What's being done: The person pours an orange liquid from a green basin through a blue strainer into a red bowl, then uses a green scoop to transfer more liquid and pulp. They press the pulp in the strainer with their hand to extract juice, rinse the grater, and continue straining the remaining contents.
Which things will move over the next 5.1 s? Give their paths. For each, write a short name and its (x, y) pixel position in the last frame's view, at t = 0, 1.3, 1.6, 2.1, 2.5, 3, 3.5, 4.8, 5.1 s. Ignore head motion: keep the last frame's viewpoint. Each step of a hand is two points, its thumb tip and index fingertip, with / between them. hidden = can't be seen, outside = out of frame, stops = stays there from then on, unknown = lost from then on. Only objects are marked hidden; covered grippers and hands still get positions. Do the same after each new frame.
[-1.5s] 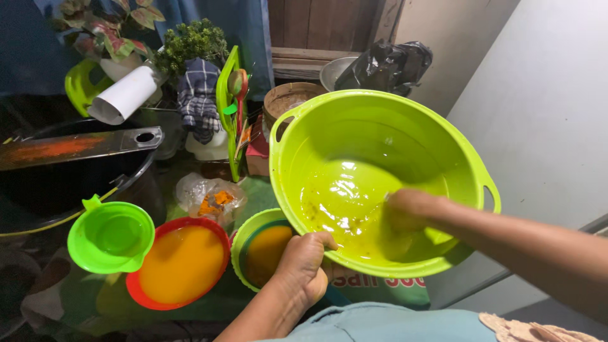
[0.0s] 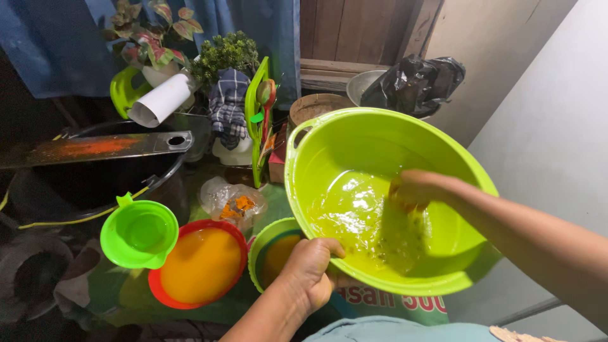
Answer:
large lime-green plastic basin: (389, 199) (411, 209) (421, 213) (413, 213) (418, 215) (402, 214) (403, 215) (395, 201) (404, 200)
left hand: (344, 252)/(353, 233) (351, 258)/(364, 240) (356, 260)/(368, 239) (353, 258)/(365, 241) (356, 259)/(366, 244) (351, 260)/(361, 242) (349, 261)/(360, 242) (348, 256)/(356, 239) (350, 255)/(359, 238)
right hand: (395, 200)/(390, 199) (361, 218)/(354, 218) (304, 173)/(311, 171) (374, 250)/(365, 236) (341, 232)/(331, 219) (379, 275)/(373, 269) (394, 214)/(378, 200) (350, 244)/(334, 233) (333, 221)/(327, 207)

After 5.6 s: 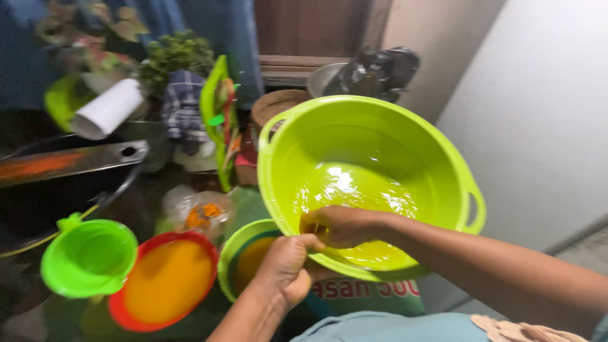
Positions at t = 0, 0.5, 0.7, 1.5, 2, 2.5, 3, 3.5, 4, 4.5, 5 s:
large lime-green plastic basin: (367, 185) (359, 179) (358, 182) (339, 180) (342, 181) (342, 176) (339, 166) (344, 185) (352, 205) (339, 219) (366, 235)
left hand: (321, 244)/(328, 225) (322, 236)/(329, 221) (322, 238)/(329, 220) (305, 233)/(312, 216) (311, 230)/(317, 214) (307, 223)/(318, 207) (208, 130)/(240, 129) (218, 139)/(235, 136) (240, 160)/(242, 148) (235, 193)/(227, 153) (260, 200)/(258, 156)
right hand: (322, 249)/(310, 242) (386, 227)/(377, 220) (361, 233)/(347, 230) (430, 154)/(423, 144) (423, 165)/(437, 150) (440, 156)/(419, 163) (448, 144)/(424, 150) (460, 144)/(437, 153) (477, 156)/(460, 168) (463, 181)/(454, 189) (510, 208)/(498, 214)

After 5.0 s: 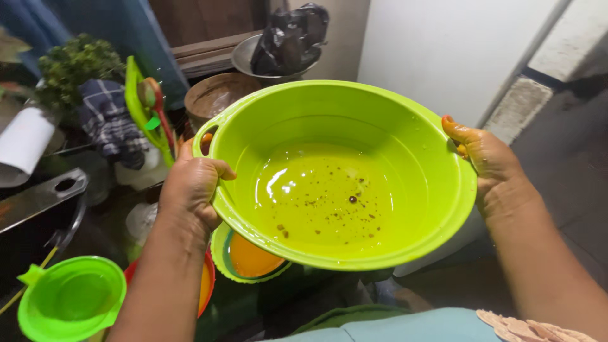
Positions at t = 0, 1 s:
large lime-green plastic basin: (338, 175) outside
left hand: (232, 170)/(217, 130) (533, 193)/(522, 154)
right hand: (447, 117)/(440, 125) outside

